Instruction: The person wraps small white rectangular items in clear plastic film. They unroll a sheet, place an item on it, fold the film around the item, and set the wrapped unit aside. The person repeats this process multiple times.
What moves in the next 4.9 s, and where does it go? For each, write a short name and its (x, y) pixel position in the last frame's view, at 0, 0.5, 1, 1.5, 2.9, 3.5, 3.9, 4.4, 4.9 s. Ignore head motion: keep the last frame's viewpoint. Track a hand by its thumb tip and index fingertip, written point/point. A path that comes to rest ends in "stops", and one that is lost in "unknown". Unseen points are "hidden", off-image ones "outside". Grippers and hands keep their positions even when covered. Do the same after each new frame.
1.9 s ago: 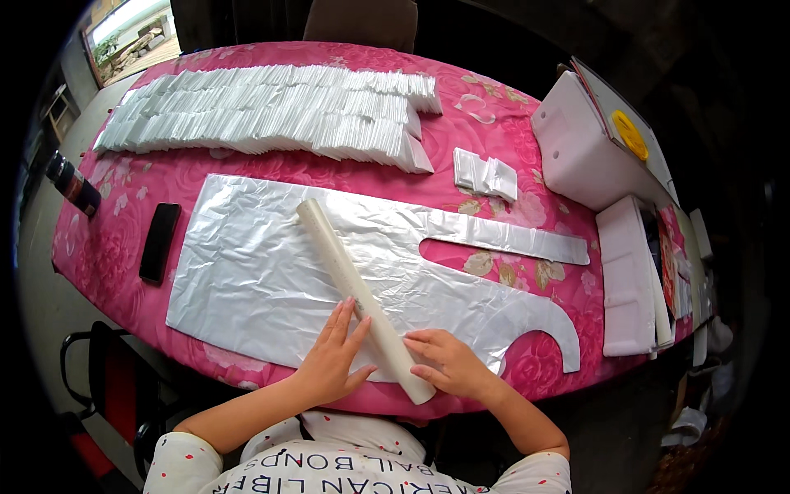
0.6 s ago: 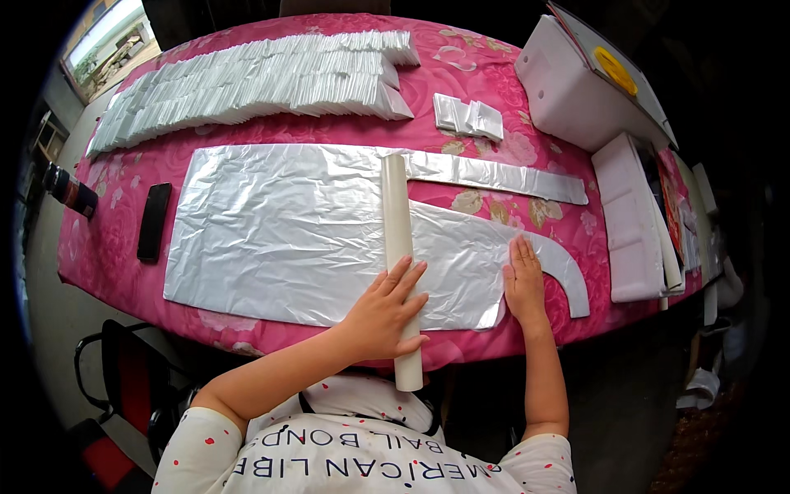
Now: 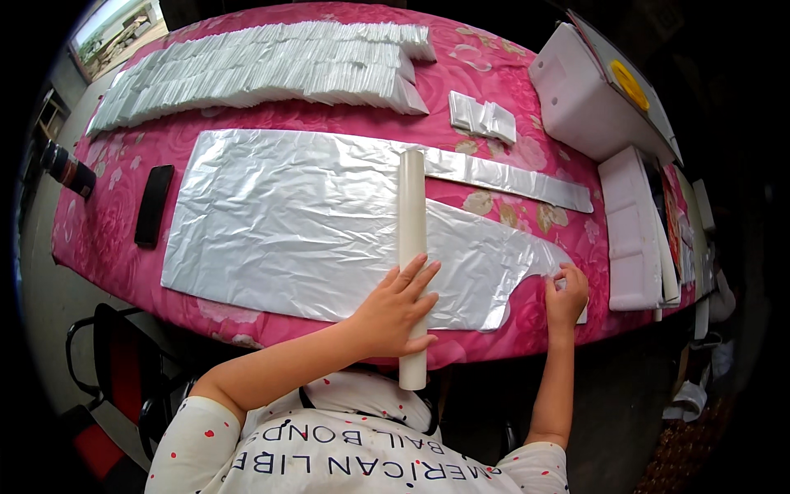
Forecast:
cream plastic tube: (412, 266) (410, 264) (407, 267) (406, 269) (406, 270) (406, 270) (407, 271) (408, 273) (292, 253)
thin translucent plastic apron: (343, 228) (338, 228) (334, 230) (329, 228) (327, 229) (305, 225) (302, 225) (298, 228) (281, 227)
left hand: (431, 338)/(432, 297) (412, 301)/(414, 288) (243, 246)/(245, 246) (384, 290)/(391, 251) (389, 290)/(391, 252) (394, 288)/(397, 250) (374, 231)/(376, 195) (388, 218)/(391, 176) (225, 249)/(227, 214)
right hand: (552, 278)/(559, 280) (391, 368)/(388, 333) (407, 364)/(436, 356) (395, 364)/(413, 362) (599, 168)/(591, 150) (194, 277)/(199, 255) (376, 270)/(379, 236) (416, 302)/(415, 263) (250, 328)/(230, 299)

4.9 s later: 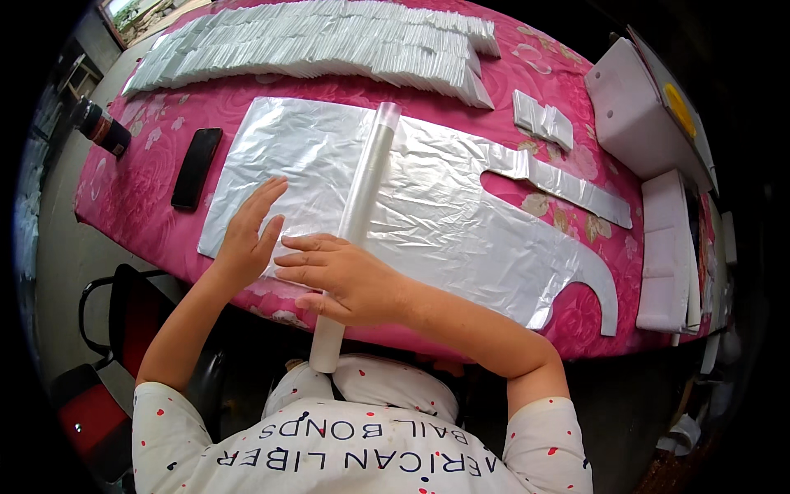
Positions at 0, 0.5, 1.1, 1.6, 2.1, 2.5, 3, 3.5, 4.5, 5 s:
cream plastic tube: (352, 232) (268, 198) (276, 194) (355, 187) (410, 200) (408, 207) (417, 208) (426, 223) (370, 307) (342, 330)
thin translucent plastic apron: (327, 204) (272, 189) (277, 176) (360, 173) (417, 185) (415, 190) (425, 191) (439, 208) (394, 286) (515, 243)
left hand: (278, 221)/(284, 185) (268, 306)/(235, 258) (239, 336)/(288, 300) (333, 353)/(349, 326) (383, 332)/(384, 315) (383, 335)/(382, 316) (393, 340)/(395, 320) (378, 294)/(382, 286) (331, 344)/(337, 364) (292, 370)/(294, 362)
right hand: (301, 307)/(281, 274) (236, 232)/(234, 205) (254, 198)/(244, 174) (327, 241)/(307, 199) (377, 224)/(370, 200) (376, 229)/(371, 210) (368, 254)/(372, 229) (368, 268)/(376, 249) (466, 219)/(467, 227) (583, 205)/(582, 212)

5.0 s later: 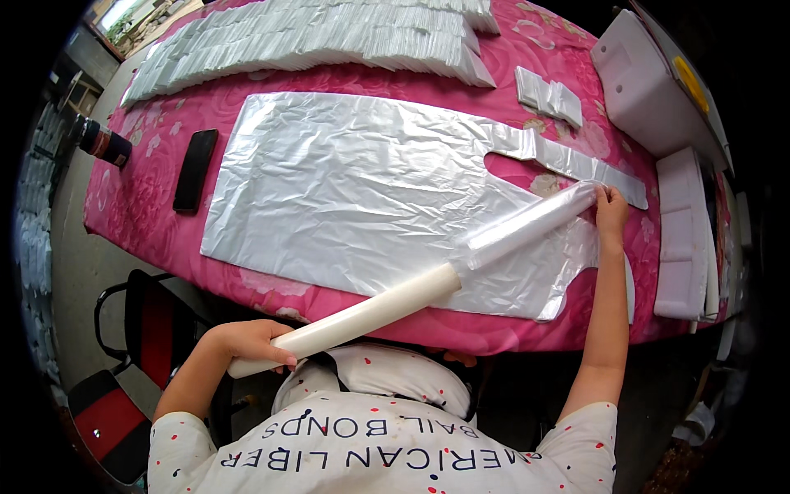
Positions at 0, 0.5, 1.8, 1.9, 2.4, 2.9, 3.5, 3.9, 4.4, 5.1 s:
cream plastic tube: (348, 324) (425, 265) (549, 209) (547, 212) (453, 225) (462, 167) stops
thin translucent plastic apron: (528, 226) (443, 235) (435, 224) (438, 224) (433, 245) (429, 245) (430, 266) (439, 218) (439, 219) (422, 275)
left hand: (298, 365)/(302, 357) (401, 276)/(410, 240) (407, 355)/(441, 313) (400, 347)/(439, 308) (417, 337)/(449, 315) (398, 334)/(428, 318) (407, 303)/(428, 268) (426, 274)/(432, 223) (428, 271)/(434, 229) (398, 318)/(425, 292)
right hand: (597, 185)/(597, 192) (505, 157)/(506, 164) (548, 233)/(562, 204) (549, 241)/(560, 210) (473, 240)/(464, 211) (474, 224)/(451, 196) (447, 285)/(438, 270) (446, 244)/(448, 252) (453, 252)/(450, 218) (446, 302)/(434, 289)

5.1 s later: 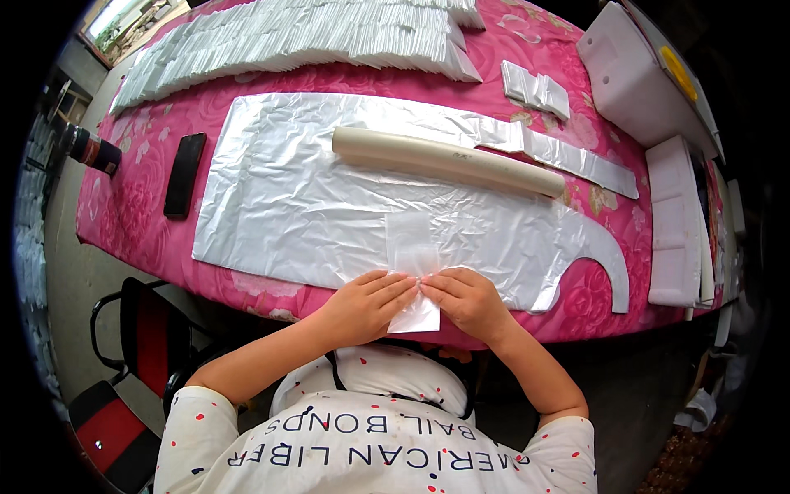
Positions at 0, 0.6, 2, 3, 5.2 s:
thin translucent plastic apron: (413, 272) (416, 276) (417, 251) (423, 246) (547, 95)
left hand: (391, 316)/(417, 289) (391, 312)/(409, 295) (385, 297)/(401, 268) (431, 292)/(421, 230) unknown
right hand: (438, 298)/(426, 286) (437, 307)/(427, 295) (433, 249)/(438, 266) (429, 246)/(439, 266) (558, 94)/(556, 99)

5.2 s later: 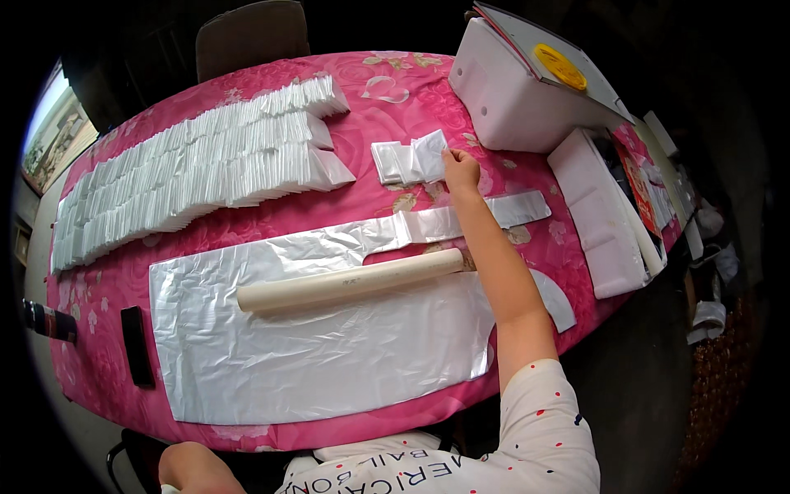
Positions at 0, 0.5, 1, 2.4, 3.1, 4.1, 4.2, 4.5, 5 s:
cream plastic tube: (353, 280) (353, 280) (366, 328) (388, 360) stops
thin translucent plastic apron: (430, 156) (461, 180) stops
thin translucent plastic apron: (331, 331) (331, 331) (331, 331) (340, 333) (322, 314) (313, 349) stops
right hand: (440, 150)/(441, 153) (388, 221)/(397, 195) (379, 349)/(380, 313) (504, 296)/(511, 291) (544, 288)/(549, 289) (409, 389)/(412, 379) (410, 389)/(414, 380) (419, 383)/(428, 354) (421, 395)/(422, 383)

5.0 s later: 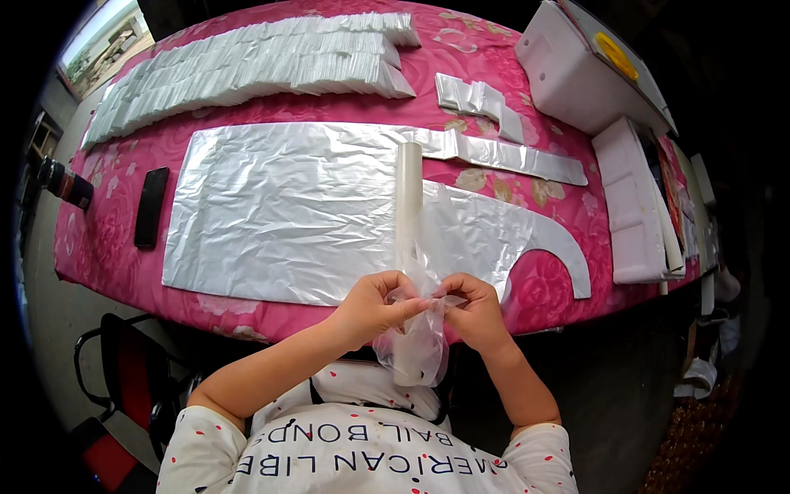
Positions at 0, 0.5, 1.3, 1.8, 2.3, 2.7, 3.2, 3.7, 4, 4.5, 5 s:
cream plastic tube: (407, 262) (407, 262) (402, 266) (403, 266) (404, 267) (404, 267) (404, 267) (404, 267) (394, 266) (223, 250) (186, 253)
thin translucent plastic apron: (343, 216) (341, 217) (324, 215) (331, 215) (332, 217) (329, 218) (303, 214) (289, 220) (282, 219) (210, 225) (196, 223)
left hand: (427, 300)/(412, 302) (350, 270)/(347, 276) (390, 265)/(394, 224) (383, 265)/(386, 222) (382, 265)/(386, 221) (383, 266)/(385, 223) (391, 263)/(393, 222) (366, 152)/(383, 160) (351, 141)/(375, 161) (147, 276)/(171, 275) (212, 327)/(180, 293)
right hand: (432, 306)/(436, 293) (546, 280)/(551, 272) (395, 354)/(408, 352) (398, 256)/(419, 271) (484, 128)/(477, 123) (598, 140)/(588, 123) (198, 230)/(199, 213) (421, 264)/(420, 232) (397, 289)/(387, 242) (231, 269)/(220, 242) (181, 240)/(181, 192)

